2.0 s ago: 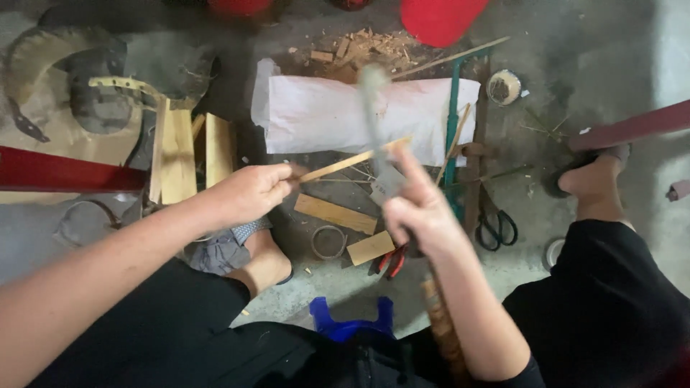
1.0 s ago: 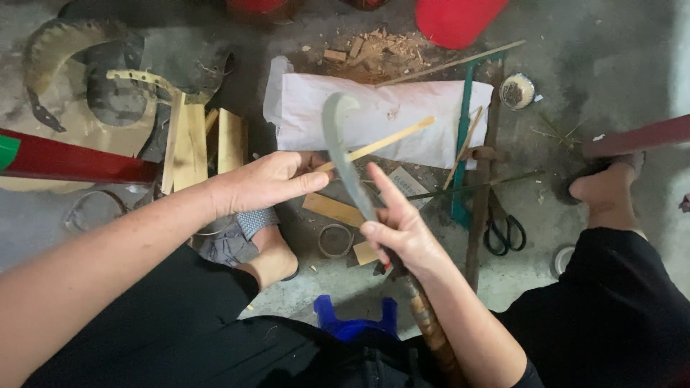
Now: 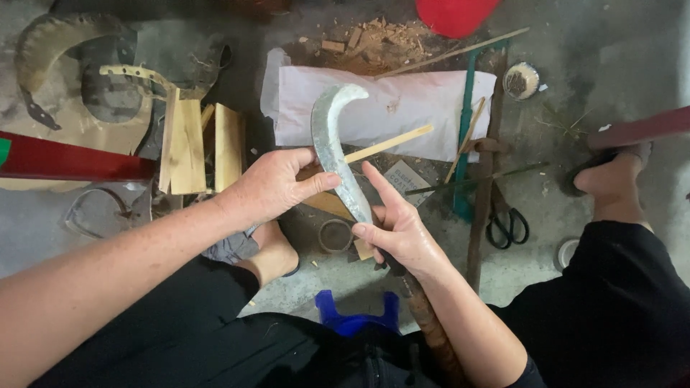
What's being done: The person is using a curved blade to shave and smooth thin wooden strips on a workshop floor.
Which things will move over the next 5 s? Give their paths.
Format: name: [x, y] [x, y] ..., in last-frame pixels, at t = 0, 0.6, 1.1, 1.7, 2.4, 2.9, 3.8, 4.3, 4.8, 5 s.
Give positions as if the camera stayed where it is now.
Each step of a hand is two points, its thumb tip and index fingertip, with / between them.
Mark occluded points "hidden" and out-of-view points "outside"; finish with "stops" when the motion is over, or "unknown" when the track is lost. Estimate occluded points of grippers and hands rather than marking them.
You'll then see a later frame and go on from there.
thin pale bamboo strip: [329, 165] [351, 170] [340, 172] [336, 177] [331, 177] [328, 179] [324, 180] [316, 179] [316, 182] [313, 185]
left hand: [339, 179]/[327, 183] [346, 188]/[325, 211] [342, 191]/[337, 197] [344, 193]/[341, 197] [357, 185]/[346, 183] [354, 181]/[341, 196] [358, 200]/[340, 188] [352, 197]/[347, 182] [356, 201]/[350, 179] [353, 200]/[346, 190]
right hand: [354, 229]/[368, 163] [346, 223]/[360, 156] [356, 222]/[369, 152] [349, 226]/[362, 157] [358, 216]/[371, 151] [357, 219]/[370, 151] [362, 218]/[375, 150] [360, 219]/[370, 154] [352, 220]/[363, 155] [354, 219]/[366, 156]

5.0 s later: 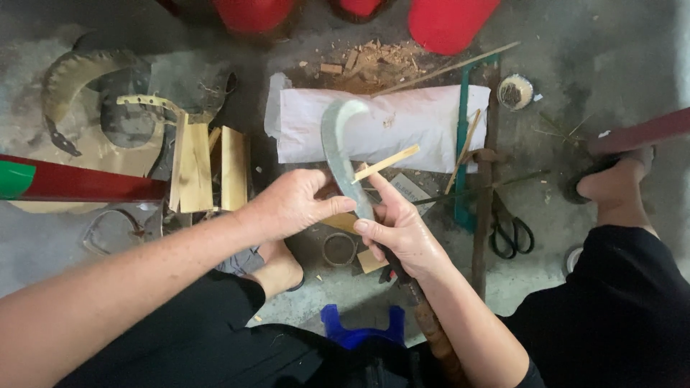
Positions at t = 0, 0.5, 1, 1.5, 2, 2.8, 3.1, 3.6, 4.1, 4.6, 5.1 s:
curved billhook knife with wooden handle: [383, 246] [388, 242] [403, 233] [384, 248] [379, 251] [387, 246] [379, 248] [381, 247] [387, 244] [379, 246] [382, 241]
thin pale bamboo strip: [316, 193] [315, 193] [306, 195] [307, 194] [307, 194] [303, 195] [301, 195] [303, 195] [308, 194] [296, 200] [289, 201]
left hand: [353, 206]/[348, 197] [342, 203]/[334, 196] [334, 207]/[339, 195] [324, 205]/[340, 195] [316, 202]/[343, 194] [317, 194]/[330, 196] [329, 203]/[329, 206] [336, 189]/[322, 205] [340, 187]/[326, 206] [344, 186]/[332, 202] [346, 183]/[330, 198]
right hand: [355, 225]/[366, 165] [362, 218]/[370, 162] [380, 210]/[394, 153] [359, 223]/[372, 166] [354, 228]/[366, 170] [362, 216]/[380, 157] [354, 223]/[371, 162] [356, 223]/[370, 162] [360, 221]/[370, 163] [352, 226]/[362, 167] [354, 222]/[364, 167]

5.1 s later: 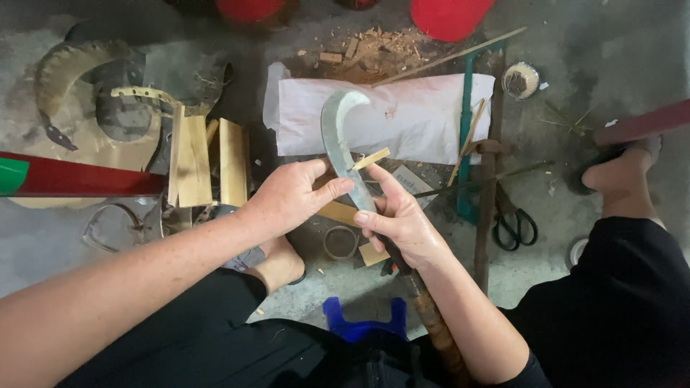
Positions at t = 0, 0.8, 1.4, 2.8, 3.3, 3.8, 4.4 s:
curved billhook knife with wooden handle: [384, 237] [383, 238] [384, 239] [387, 243] [394, 247] [398, 258] [404, 284]
thin pale bamboo strip: [289, 197] [280, 200] [272, 205] [246, 212] [199, 218] [250, 130] [428, 183]
left hand: [347, 179]/[330, 194] [344, 182]/[326, 199] [348, 183]/[336, 204] [346, 179]/[324, 204] [348, 179]/[309, 205] [305, 47]/[343, 43] outside
right hand: [355, 218]/[365, 162] [354, 219]/[365, 165] [355, 221]/[361, 164] [354, 216]/[368, 155] [359, 212]/[363, 160] [361, 193]/[380, 156] [413, 160]/[414, 137]

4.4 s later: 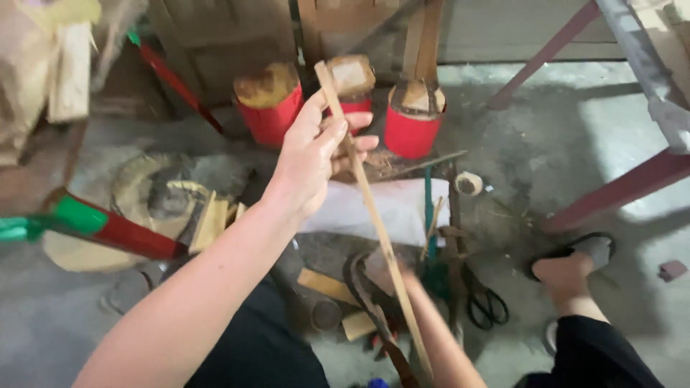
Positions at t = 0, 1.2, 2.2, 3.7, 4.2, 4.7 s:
thin pale bamboo strip: [374, 213] [341, 131] [396, 187] [412, 196] [392, 165] [358, 217]
left hand: [339, 122]/[339, 88] [232, 65]/[268, 71] [365, 235]/[394, 226] [321, 225]/[331, 225] [331, 186]/[342, 192] [298, 228]/[308, 220]
right hand: [388, 243]/[388, 227] [433, 215]/[422, 198] [453, 207]/[465, 203] [480, 209]/[486, 196] [445, 208]/[442, 201] [398, 231]/[395, 226]

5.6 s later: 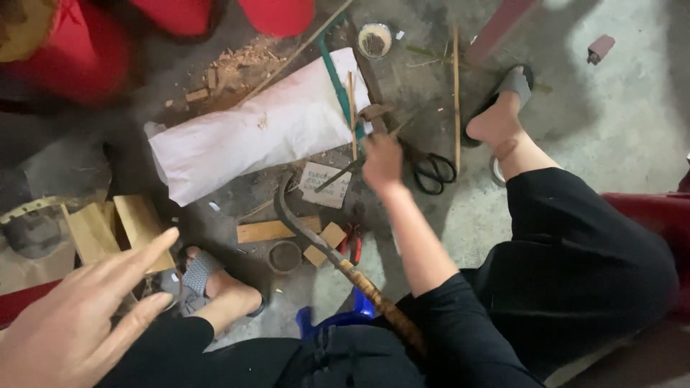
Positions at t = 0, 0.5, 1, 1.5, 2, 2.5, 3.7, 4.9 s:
curved billhook knife with wooden handle: [343, 264] [343, 264] [343, 264] [343, 264] [343, 264] [343, 264] [343, 264] [276, 263]
thin bamboo strip with dark side: [372, 153] [379, 126] [346, 151] [364, 157] [258, 178] [235, 257] outside [57, 308]
left hand: [160, 306]/[166, 238] [161, 298]/[165, 231] [173, 249]/[183, 195] [154, 238]/[178, 226] outside/[51, 192] outside outside [95, 240]/[133, 264]
right hand: [370, 152]/[362, 136] [368, 132]/[363, 115] [383, 124]/[382, 87] [420, 117]/[440, 69] [394, 117]/[403, 98] [355, 138]/[371, 83] [292, 223]/[292, 187] [249, 198]/[243, 211]

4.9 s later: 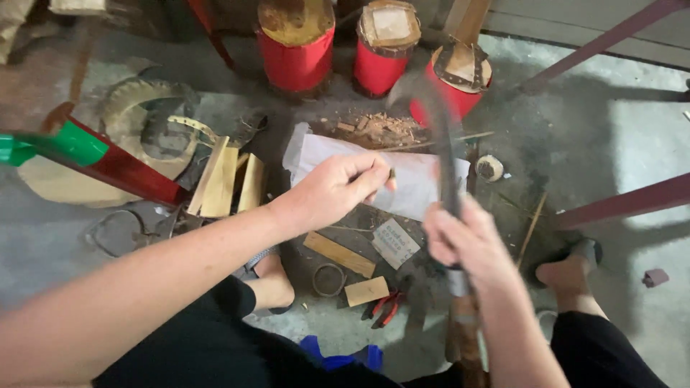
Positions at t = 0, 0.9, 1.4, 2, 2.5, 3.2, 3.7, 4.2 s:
curved billhook knife with wooden handle: [455, 242] [418, 235] [423, 234] [431, 238] [433, 234] [430, 235] [431, 242] [431, 241]
thin bamboo strip with dark side: [372, 189] [373, 180] [376, 198] [361, 194] [371, 202] [357, 198] stops
left hand: [385, 170]/[384, 194] [384, 170]/[392, 180] [403, 184]/[409, 199] [402, 182]/[411, 197] [399, 181]/[414, 188] [410, 189]/[420, 189] [411, 188]/[420, 190] [409, 191]/[418, 195]
right hand: [442, 202]/[428, 207] [430, 202]/[403, 185] [435, 197]/[405, 212] [445, 208]/[412, 215] [435, 210]/[418, 210] [424, 214]/[416, 213] [422, 222]/[420, 222] [422, 220]/[420, 220]

